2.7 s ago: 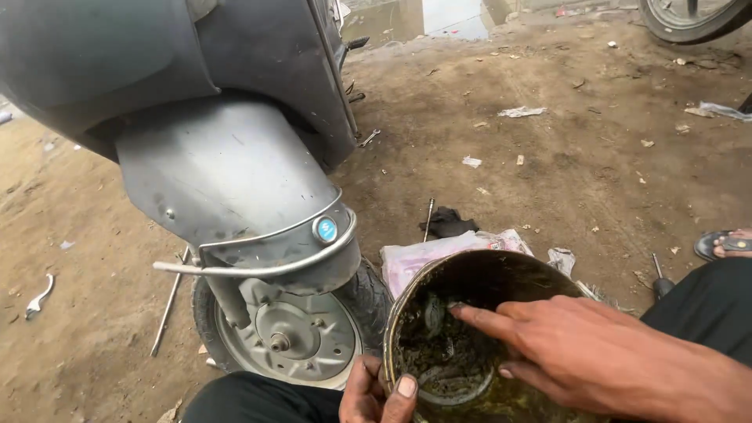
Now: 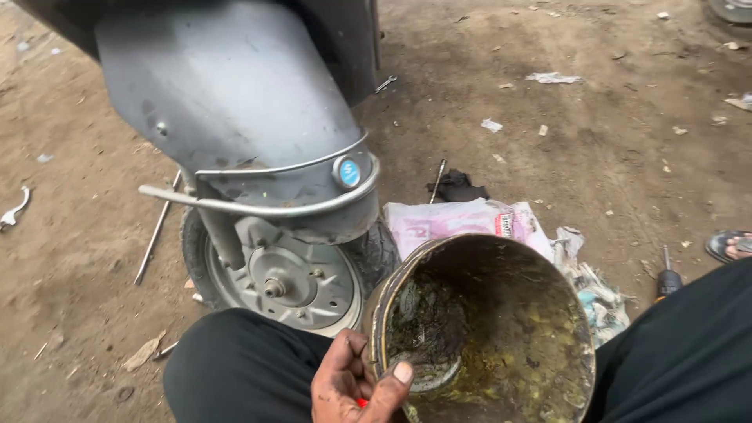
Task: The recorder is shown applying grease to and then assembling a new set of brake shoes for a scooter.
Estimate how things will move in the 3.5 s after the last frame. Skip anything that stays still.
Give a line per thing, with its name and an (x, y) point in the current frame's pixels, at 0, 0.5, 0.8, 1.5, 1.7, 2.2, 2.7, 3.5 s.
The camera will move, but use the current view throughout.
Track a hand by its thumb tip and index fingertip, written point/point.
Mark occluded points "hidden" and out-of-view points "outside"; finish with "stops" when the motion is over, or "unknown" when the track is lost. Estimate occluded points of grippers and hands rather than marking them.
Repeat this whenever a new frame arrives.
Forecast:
small red plastic gear: (362, 403) (376, 407) (377, 409) hidden hidden hidden hidden hidden
left hand: (400, 364)/(375, 361) (409, 368)/(388, 362) (410, 368)/(388, 364) (396, 374)/(378, 358) (407, 374)/(388, 352) (401, 364)/(376, 366) (399, 369)/(375, 367) (427, 386)/(399, 370)
right hand: (639, 361)/(580, 287) (436, 369)/(427, 303) (421, 357)/(429, 346) (432, 368)/(412, 303) (445, 335)/(463, 317) (436, 340)/(435, 271) (459, 340)/(443, 283) (486, 347)/(466, 330)

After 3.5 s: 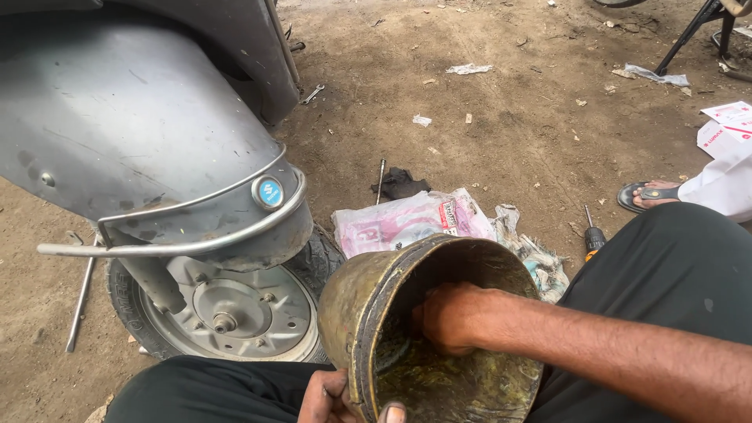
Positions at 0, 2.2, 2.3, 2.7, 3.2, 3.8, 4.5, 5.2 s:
small red plastic gear: hidden hidden hidden hidden (446, 233) (434, 285) (433, 291) (432, 291)

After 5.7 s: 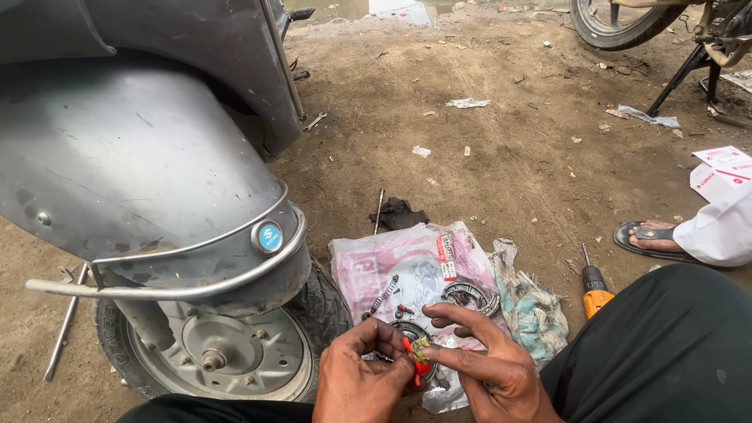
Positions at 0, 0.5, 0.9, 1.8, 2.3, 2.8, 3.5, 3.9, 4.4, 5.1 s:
small red plastic gear: (417, 360) (424, 352) (417, 347) (407, 347) (421, 356) (426, 359) (445, 350) (438, 358) (418, 348) (413, 338)
left hand: (408, 357)/(403, 347) (415, 350)/(410, 348) (406, 345)/(408, 346) (401, 344)/(397, 337) (412, 355)/(407, 340) (412, 363)/(414, 335) (419, 355)/(424, 343) (415, 360)/(413, 344) (400, 344)/(398, 331) (393, 342)/(388, 327)
right hand: (463, 362)/(427, 353) (446, 357)/(435, 332) (448, 361)/(426, 338) (479, 348)/(445, 338) (465, 348)/(438, 334) (455, 357)/(443, 311) (465, 355)/(494, 290) (466, 356)/(479, 293) (496, 397)/(437, 334) (449, 390)/(439, 326)

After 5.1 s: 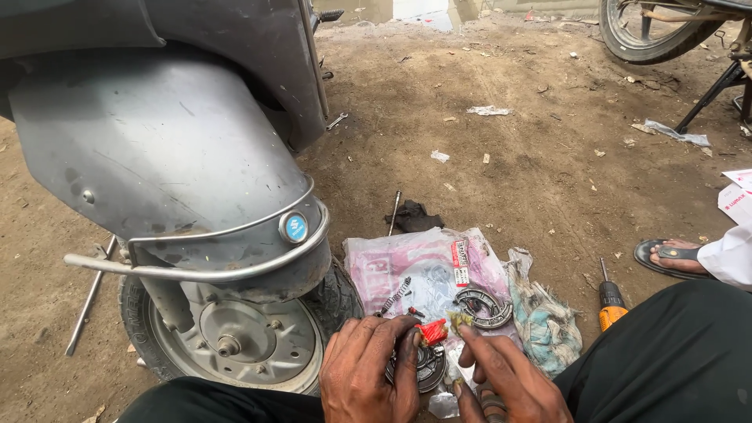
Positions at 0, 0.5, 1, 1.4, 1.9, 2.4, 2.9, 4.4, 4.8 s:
small red plastic gear: (432, 333) (439, 334) (433, 323) (440, 326) (434, 339) (437, 352) (436, 357) (463, 367) (474, 367)
left hand: (412, 335)/(408, 320) (417, 333)/(412, 318) (412, 327)/(406, 312) (427, 345)/(426, 320) (420, 344)/(414, 335) (420, 354)/(416, 344) (419, 348)/(412, 335) (444, 366)/(437, 343) (461, 398)/(459, 327)
right hand: (463, 389)/(455, 324) (485, 408)/(453, 339) (448, 405)/(443, 350) (475, 383)/(445, 355) (457, 406)/(453, 350) (460, 404)/(447, 328) (457, 399)/(451, 325) (461, 389)/(455, 357) (480, 388)/(462, 380)

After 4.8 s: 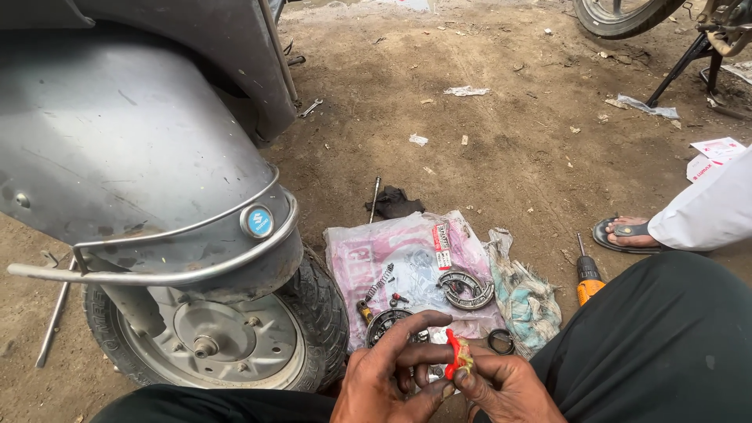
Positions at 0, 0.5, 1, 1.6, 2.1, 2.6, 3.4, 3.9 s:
small red plastic gear: (456, 355) (450, 354) (448, 349) (478, 372) (475, 376) (484, 382) (460, 356) (451, 356)
left hand: (442, 388)/(438, 317) (442, 389)/(413, 302) (439, 383)/(412, 305) (460, 400)/(446, 325) (462, 400)/(456, 335) (466, 408)/(466, 357) (448, 391)/(411, 304) (440, 378)/(405, 302)
right hand: (463, 375)/(445, 368) (474, 378)/(465, 323) (509, 351)/(483, 326) (512, 388)/(502, 340) (531, 398)/(487, 343) (533, 367)/(491, 343) (524, 360)/(491, 332) (483, 380)/(461, 345)

